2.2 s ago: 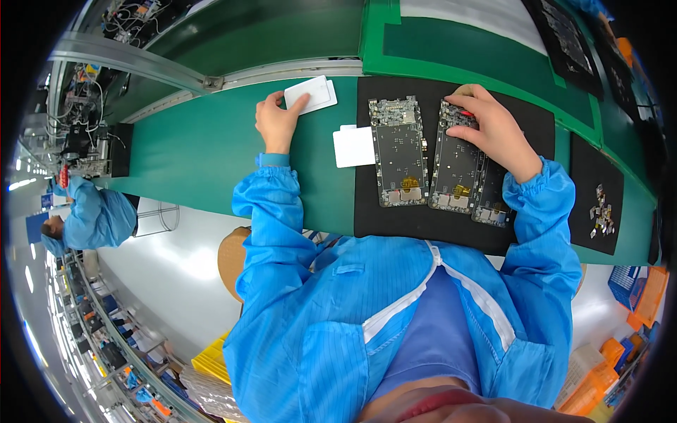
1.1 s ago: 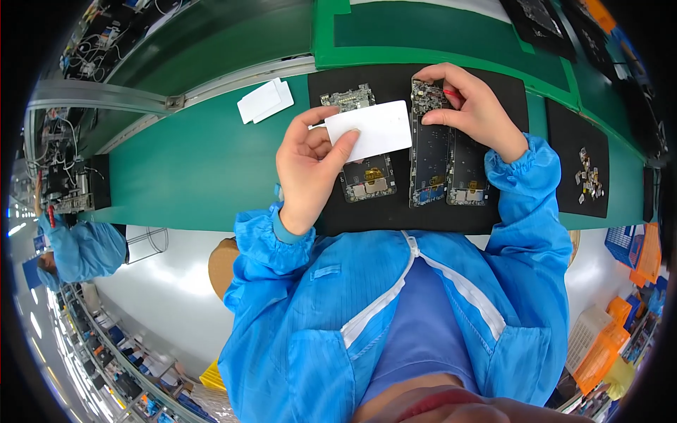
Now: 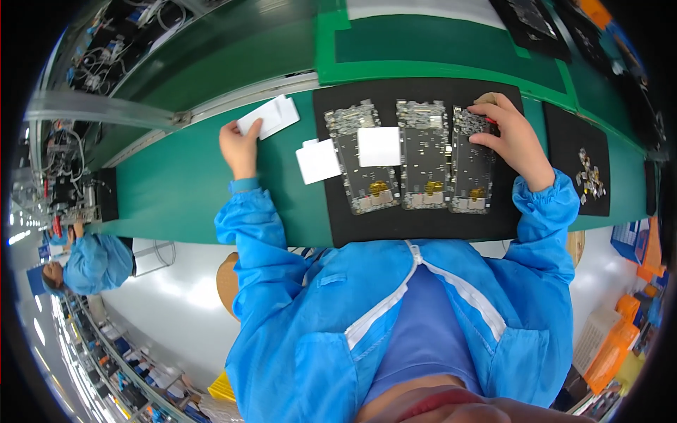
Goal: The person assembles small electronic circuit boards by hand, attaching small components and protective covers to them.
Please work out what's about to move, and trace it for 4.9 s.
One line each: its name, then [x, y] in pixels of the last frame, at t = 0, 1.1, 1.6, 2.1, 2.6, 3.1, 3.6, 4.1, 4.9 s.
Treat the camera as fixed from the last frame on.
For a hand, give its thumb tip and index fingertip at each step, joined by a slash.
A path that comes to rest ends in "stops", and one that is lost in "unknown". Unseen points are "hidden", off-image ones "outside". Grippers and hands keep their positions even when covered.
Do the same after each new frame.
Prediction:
white plastic card: [379, 147] [379, 147] [379, 147] [379, 147] [390, 137] [252, 70] [181, 60] [173, 48] [173, 48]
white plastic card: [260, 117] [452, 155] [448, 145] [448, 145] [461, 141] [341, 51] [207, 43] [196, 33] [196, 33]
dark circuit board: [424, 154] [424, 154] [424, 154] [424, 154] [437, 149] [313, 71] [196, 55] [188, 42] [188, 42]
dark circuit board: [472, 161] [490, 164] [482, 160] [482, 160] [486, 163] [385, 70] [230, 40] [213, 29] [213, 29]
stack of black foam trays: [422, 162] [422, 162] [422, 162] [424, 158] [430, 150] [305, 91] [212, 58] [208, 38] [208, 38]
black foam tray with circuit boards: [531, 19] [531, 19] [531, 19] [531, 19] [531, 19] [531, 19] [531, 19] [531, 19] [525, 6]
small red pry tool: [490, 121] hidden [514, 130] hidden hidden hidden hidden [284, 42] hidden
left hand: [260, 120]/[236, 122] [442, 156]/[434, 133] [350, 146]/[337, 120] [358, 221]/[329, 185] [363, 215]/[351, 178] [213, 154]/[226, 123] [166, 100]/[168, 95] [181, 100]/[177, 100] [357, 163]/[364, 155]
right hand: [475, 141]/[474, 108] [494, 146]/[498, 114] [493, 137]/[497, 107] [516, 184]/[521, 174] [532, 178]/[525, 169] [471, 88]/[468, 73] [252, 46]/[268, 43] [268, 59]/[278, 48] [538, 35]/[534, 40]

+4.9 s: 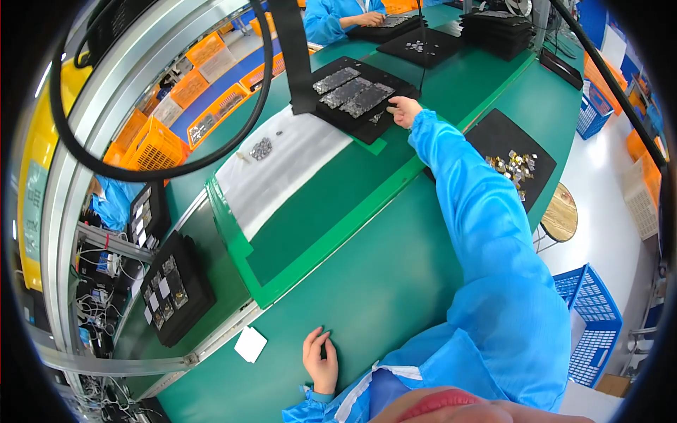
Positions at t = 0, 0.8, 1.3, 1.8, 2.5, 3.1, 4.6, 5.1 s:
black foam tray with circuit boards: [354, 92] [349, 87] [385, 164] [370, 262] [364, 311] [363, 302] stops
bunch of small flex-cable components: hidden hidden hidden [522, 160] [522, 160] [524, 162] [401, 267] [405, 270]
left hand: [330, 341]/[330, 334] [332, 335]/[332, 330] [372, 290]/[363, 264] [316, 325]/[316, 311] [314, 352]/[284, 340] [292, 347]/[267, 338] [365, 311]/[362, 299] [397, 265]/[392, 252]
right hand: [387, 98]/[389, 105] [372, 96]/[381, 98] [423, 221]/[426, 229] [442, 365]/[436, 361] [443, 285]/[446, 268] [517, 157]/[536, 156] [405, 261]/[405, 250] [412, 249]/[410, 246]

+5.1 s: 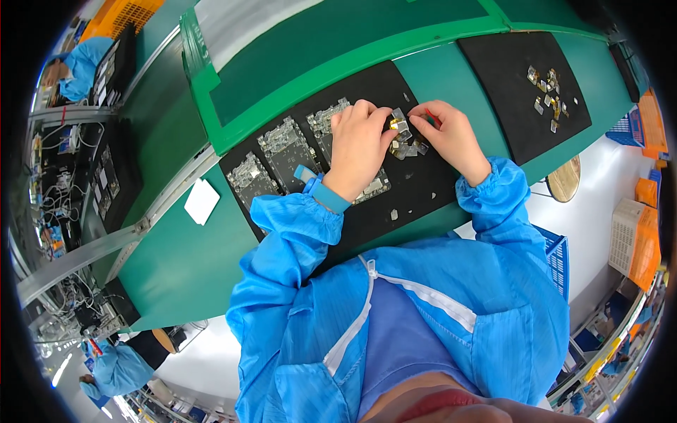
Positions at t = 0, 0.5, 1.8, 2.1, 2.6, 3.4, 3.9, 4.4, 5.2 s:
small flex-cable component: [398, 119] [399, 119] [373, 143] [324, 172] [281, 197] [316, 178] [317, 180] [317, 183] [321, 186]
small flex-cable component: hidden hidden hidden hidden hidden [373, 159] [373, 171] [373, 176] [376, 176]
left hand: [392, 130]/[390, 113] [391, 121]/[386, 118] [371, 149]/[368, 140] [322, 177]/[317, 170] [279, 204]/[272, 197] [316, 186]/[315, 175] [318, 191]/[320, 185] [318, 193]/[316, 184] [330, 209]/[316, 188]
right hand: [416, 118]/[415, 114] [414, 119]/[413, 114] [541, 86]/[543, 86] [527, 74]/[533, 76] [531, 71]/[537, 73] [372, 166]/[376, 156] [376, 170]/[370, 161] [377, 178]/[371, 167] [386, 191]/[371, 165]

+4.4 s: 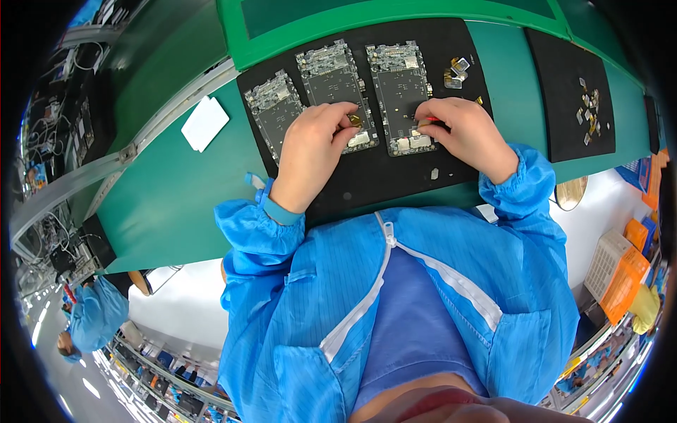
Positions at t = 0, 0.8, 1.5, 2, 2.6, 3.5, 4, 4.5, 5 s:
small red pry tool: hidden hidden [362, 114] [417, 114] [476, 61] [343, 90] [314, 140] [312, 129] [319, 150]
small flex-cable component: hidden hidden hidden hidden hidden [325, 118] [306, 155] stops
left hand: [354, 132]/[355, 121] [363, 153]/[355, 126] [351, 155]/[339, 116] [382, 165]/[376, 111] [391, 163]/[377, 107] [299, 166]/[281, 141] [321, 172]/[304, 150] [321, 175]/[303, 150] [314, 177]/[299, 144]
right hand: [424, 131]/[422, 118] [430, 148]/[424, 116] [374, 112]/[369, 106] [424, 110]/[422, 106] [487, 67]/[481, 61] [333, 119]/[325, 105] [317, 149]/[310, 140] [317, 139]/[313, 129] [329, 147]/[321, 144]

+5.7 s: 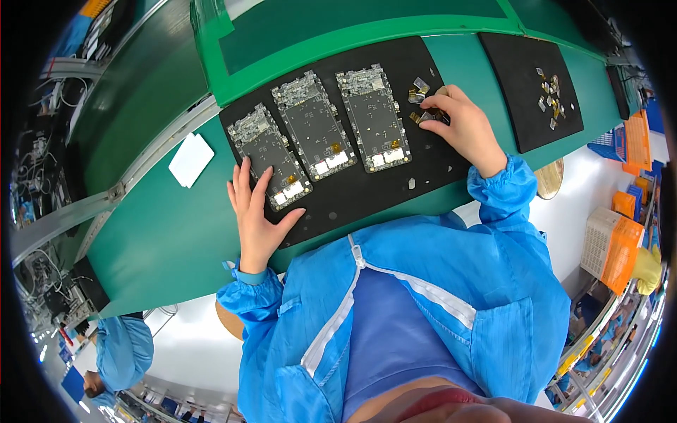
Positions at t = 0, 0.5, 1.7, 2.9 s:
small flex-cable component: [422, 116] hidden [285, 159] [283, 160]
right hand: [428, 123]/[429, 105] [424, 122]/[423, 115] [294, 169]/[294, 160] [294, 171]/[293, 165]

